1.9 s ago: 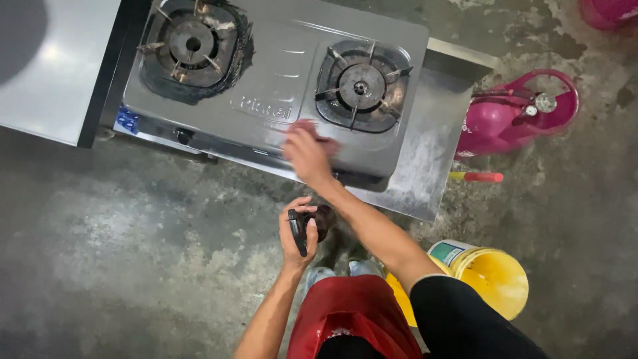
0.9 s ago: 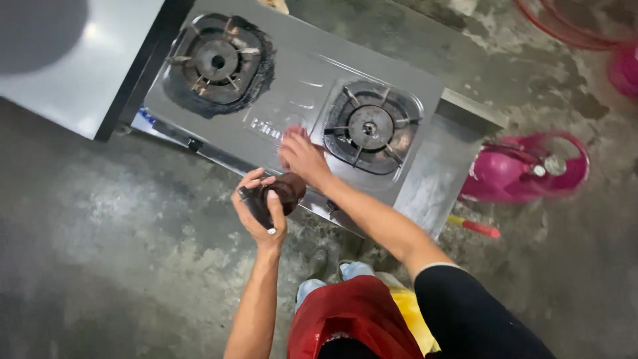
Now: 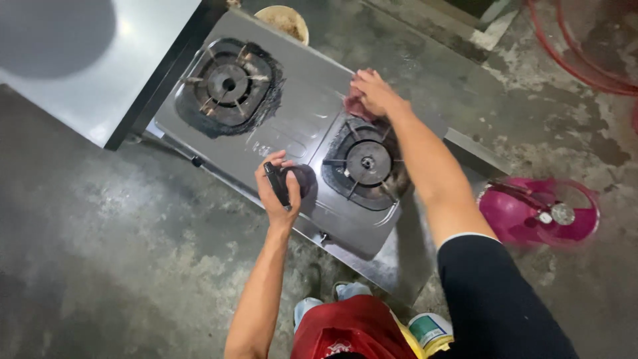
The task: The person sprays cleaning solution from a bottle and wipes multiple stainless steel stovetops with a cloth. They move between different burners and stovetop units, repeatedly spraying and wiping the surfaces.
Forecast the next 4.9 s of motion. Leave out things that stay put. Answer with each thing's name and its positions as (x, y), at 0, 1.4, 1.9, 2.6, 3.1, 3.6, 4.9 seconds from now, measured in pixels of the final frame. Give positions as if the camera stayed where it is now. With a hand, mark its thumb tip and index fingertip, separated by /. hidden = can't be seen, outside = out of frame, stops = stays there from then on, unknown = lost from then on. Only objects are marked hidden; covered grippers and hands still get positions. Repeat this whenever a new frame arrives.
dark brown spray bottle: (292, 182) (310, 218) (325, 227) (477, 276) (514, 252) (573, 273) outside
dusky pink cleaning cloth: (359, 104) (397, 227) (400, 224) (451, 140) (502, 162) (463, 150) (628, 142)
left hand: (290, 171)/(281, 162) (309, 206)/(298, 195) (323, 217)/(314, 207) (469, 274)/(458, 266) (508, 245)/(496, 237) (564, 270)/(548, 265) outside
right hand: (359, 95)/(350, 83) (407, 220)/(402, 209) (400, 216)/(402, 204) (453, 139)/(448, 124) (499, 173)/(493, 164) (464, 146)/(459, 140) (625, 123)/(599, 127)

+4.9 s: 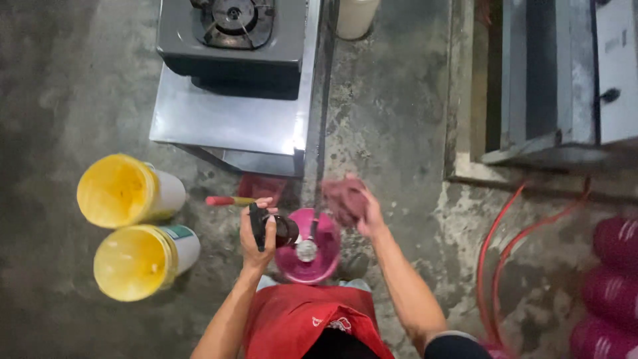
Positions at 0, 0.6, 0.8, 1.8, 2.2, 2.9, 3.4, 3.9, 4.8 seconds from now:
dark brown spray bottle: (275, 229) (358, 220) (368, 188) (375, 51) (365, 7) (329, 26) (312, 59) (311, 90) outside
dusky pink cleaning cloth: (343, 200) (455, 229) (438, 189) (408, 14) outside outside (309, 117) (316, 77) (324, 8)
left hand: (271, 216)/(266, 207) (354, 205)/(350, 194) (364, 168)/(360, 158) (369, 39)/(365, 39) (349, 3)/(343, 2) (313, 22)/(306, 25) (295, 58)/(290, 60) (294, 89)/(289, 93) outside
right hand: (354, 184)/(346, 173) (471, 211)/(457, 215) (445, 170)/(441, 176) (404, 4)/(399, 6) outside outside (319, 128)/(308, 116) (317, 89)/(310, 77) (320, 11)/outside

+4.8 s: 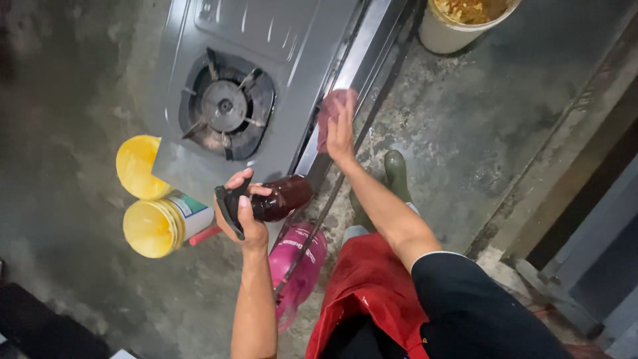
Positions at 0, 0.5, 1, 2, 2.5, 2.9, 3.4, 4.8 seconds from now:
dark brown spray bottle: (269, 199) (315, 83) (319, 3) outside outside outside outside outside
dusky pink cleaning cloth: (334, 117) (332, 135) outside outside outside outside outside outside
left hand: (241, 198)/(239, 183) (283, 71)/(280, 61) outside outside outside outside outside outside
right hand: (329, 118)/(330, 99) (324, 135)/(338, 111) outside outside outside outside outside outside

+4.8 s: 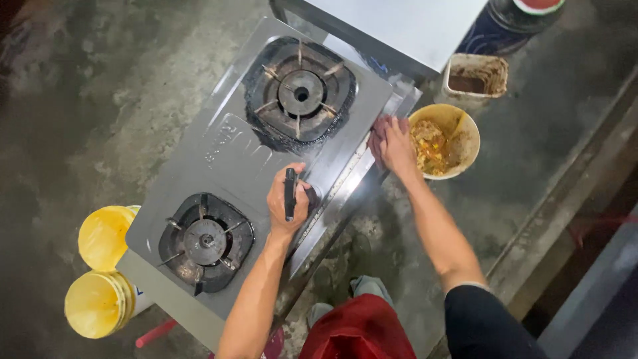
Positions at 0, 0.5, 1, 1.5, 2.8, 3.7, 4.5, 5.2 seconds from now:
dark brown spray bottle: (300, 196) (288, 201) (284, 216) (324, 269) (332, 335) outside outside outside
dusky pink cleaning cloth: (383, 138) (384, 131) (322, 231) (351, 186) (370, 248) (281, 304) outside (300, 272)
left hand: (301, 185)/(301, 173) (282, 188)/(281, 175) (275, 199)/(275, 187) (322, 248)/(324, 237) (326, 318)/(328, 318) outside outside outside
right hand: (385, 140)/(386, 122) (381, 138)/(384, 119) (317, 235)/(322, 216) (359, 184)/(368, 177) (370, 238)/(374, 226) (275, 305)/(291, 287) outside (295, 276)/(308, 265)

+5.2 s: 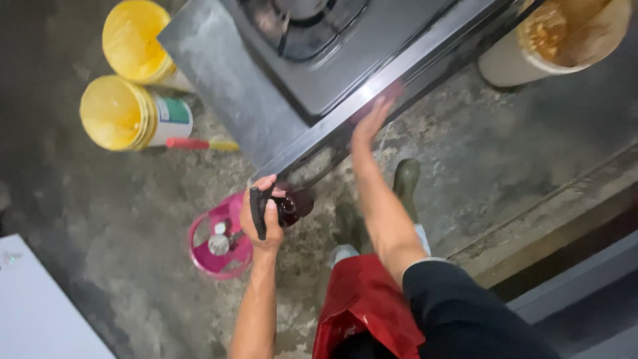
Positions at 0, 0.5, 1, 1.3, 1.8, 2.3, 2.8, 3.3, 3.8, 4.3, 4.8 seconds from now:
dark brown spray bottle: (284, 207) (344, 137) (439, 52) outside outside outside outside outside outside outside outside
dusky pink cleaning cloth: (380, 102) (361, 121) (503, 3) (461, 42) outside outside outside outside outside outside outside
left hand: (270, 199)/(272, 183) (334, 126)/(330, 116) (433, 36)/(428, 31) outside outside outside outside outside outside outside outside
right hand: (377, 100)/(388, 100) (358, 115)/(370, 111) outside (469, 31)/(477, 40) outside outside outside outside outside outside outside

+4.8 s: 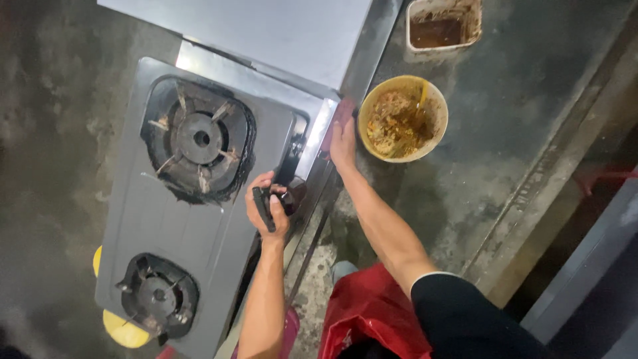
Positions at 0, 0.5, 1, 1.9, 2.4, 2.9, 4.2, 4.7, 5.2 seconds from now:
dark brown spray bottle: (282, 198) (274, 236) (275, 276) (270, 294) (247, 316) (229, 340) outside outside outside
dusky pink cleaning cloth: (341, 120) (315, 125) (307, 136) (299, 181) (294, 185) (288, 205) (306, 127) (272, 220) (267, 238)
left hand: (273, 196)/(270, 185) (258, 233)/(256, 223) (258, 271)/(256, 260) (256, 287)/(257, 272) (232, 312)/(235, 296) (216, 335)/(221, 320) outside/(219, 345) outside outside
right hand: (334, 125)/(347, 117) (309, 143)/(306, 131) (307, 152)/(303, 143) (306, 192)/(300, 183) (297, 196)/(295, 189) (288, 202)/(284, 198) (311, 132)/(306, 116) (275, 237)/(272, 227) (273, 249)/(267, 246)

